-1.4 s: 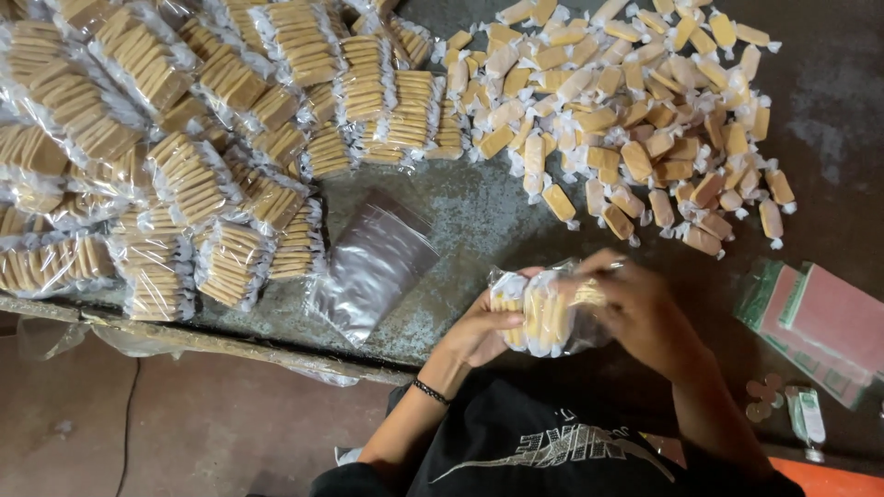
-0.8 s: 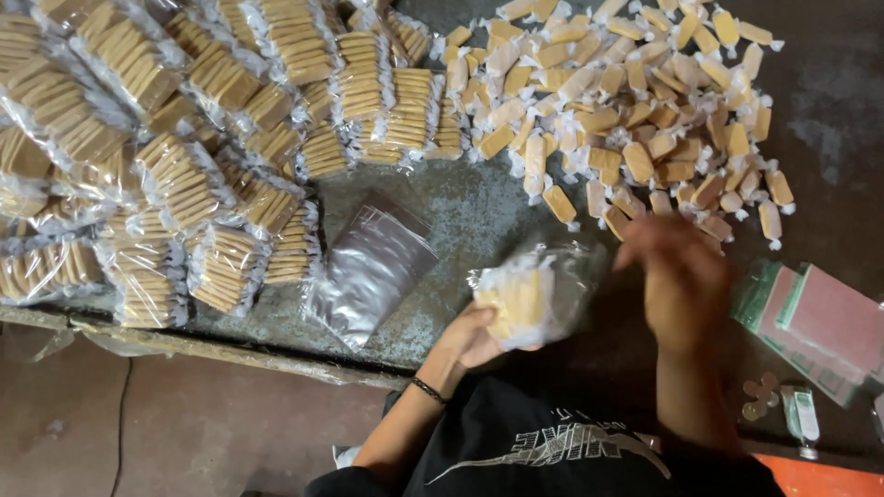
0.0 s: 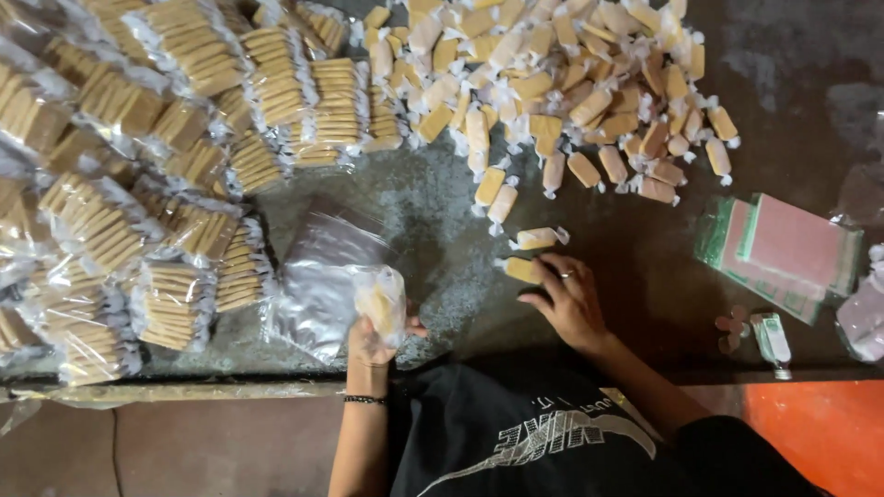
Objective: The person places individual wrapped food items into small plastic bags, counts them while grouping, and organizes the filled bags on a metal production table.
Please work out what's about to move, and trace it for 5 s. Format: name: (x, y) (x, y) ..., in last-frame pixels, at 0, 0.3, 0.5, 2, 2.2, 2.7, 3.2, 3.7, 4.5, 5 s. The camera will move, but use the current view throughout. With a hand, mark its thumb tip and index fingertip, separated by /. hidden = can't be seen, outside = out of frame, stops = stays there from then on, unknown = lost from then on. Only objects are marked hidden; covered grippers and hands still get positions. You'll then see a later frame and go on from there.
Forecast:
clear plastic bag of wrapped candies: (381, 304) (384, 300) (388, 300) (391, 297) (392, 297) (402, 293) (429, 305) (430, 295) (439, 310) (447, 317)
small bunch of wrapped yellow candies: (524, 269) (534, 240) (529, 243) (495, 219) (480, 198) (485, 218) (481, 312) (520, 260) (495, 307) (488, 331)
left hand: (365, 319)/(398, 297) (368, 317)/(398, 296) (376, 319)/(400, 298) (375, 318)/(399, 286) (377, 320)/(400, 285) (381, 319)/(403, 273) (411, 323)/(424, 273) (409, 314)/(426, 274) (420, 325)/(437, 275) (427, 328)/(444, 275)
right hand: (521, 296)/(532, 264) (535, 253)/(548, 246) (537, 251)/(542, 242) (499, 230)/(487, 213) (487, 216)/(477, 195) (492, 229)/(487, 201) (506, 318)/(461, 309) (539, 276)/(521, 235) (512, 317)/(478, 296) (503, 346)/(465, 321)

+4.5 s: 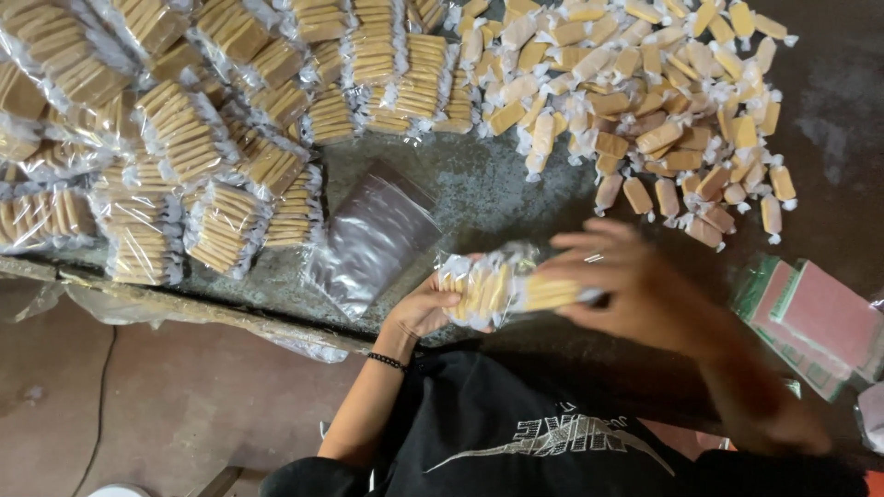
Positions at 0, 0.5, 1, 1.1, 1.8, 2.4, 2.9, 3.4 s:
clear plastic bag of wrapped candies: (481, 290) (486, 299) (485, 289) (487, 302) (488, 307) (487, 262) (506, 298) (513, 280)
small bunch of wrapped yellow candies: (551, 291) (537, 313) (521, 285) (524, 307) hidden hidden hidden hidden
left hand: (461, 299)/(485, 258) (465, 305)/(490, 260) (471, 301)/(487, 264) (473, 302)/(493, 261) (471, 299)/(496, 259) (441, 277)/(473, 248) (501, 264)/(499, 252) (499, 250)/(508, 239)
right hand: (563, 306)/(539, 276) (548, 331)/(517, 299) (536, 303)/(508, 260) (544, 319)/(508, 288) (534, 307)/(503, 289) (534, 254)/(525, 247) (529, 260)/(566, 207) (543, 261)/(544, 263)

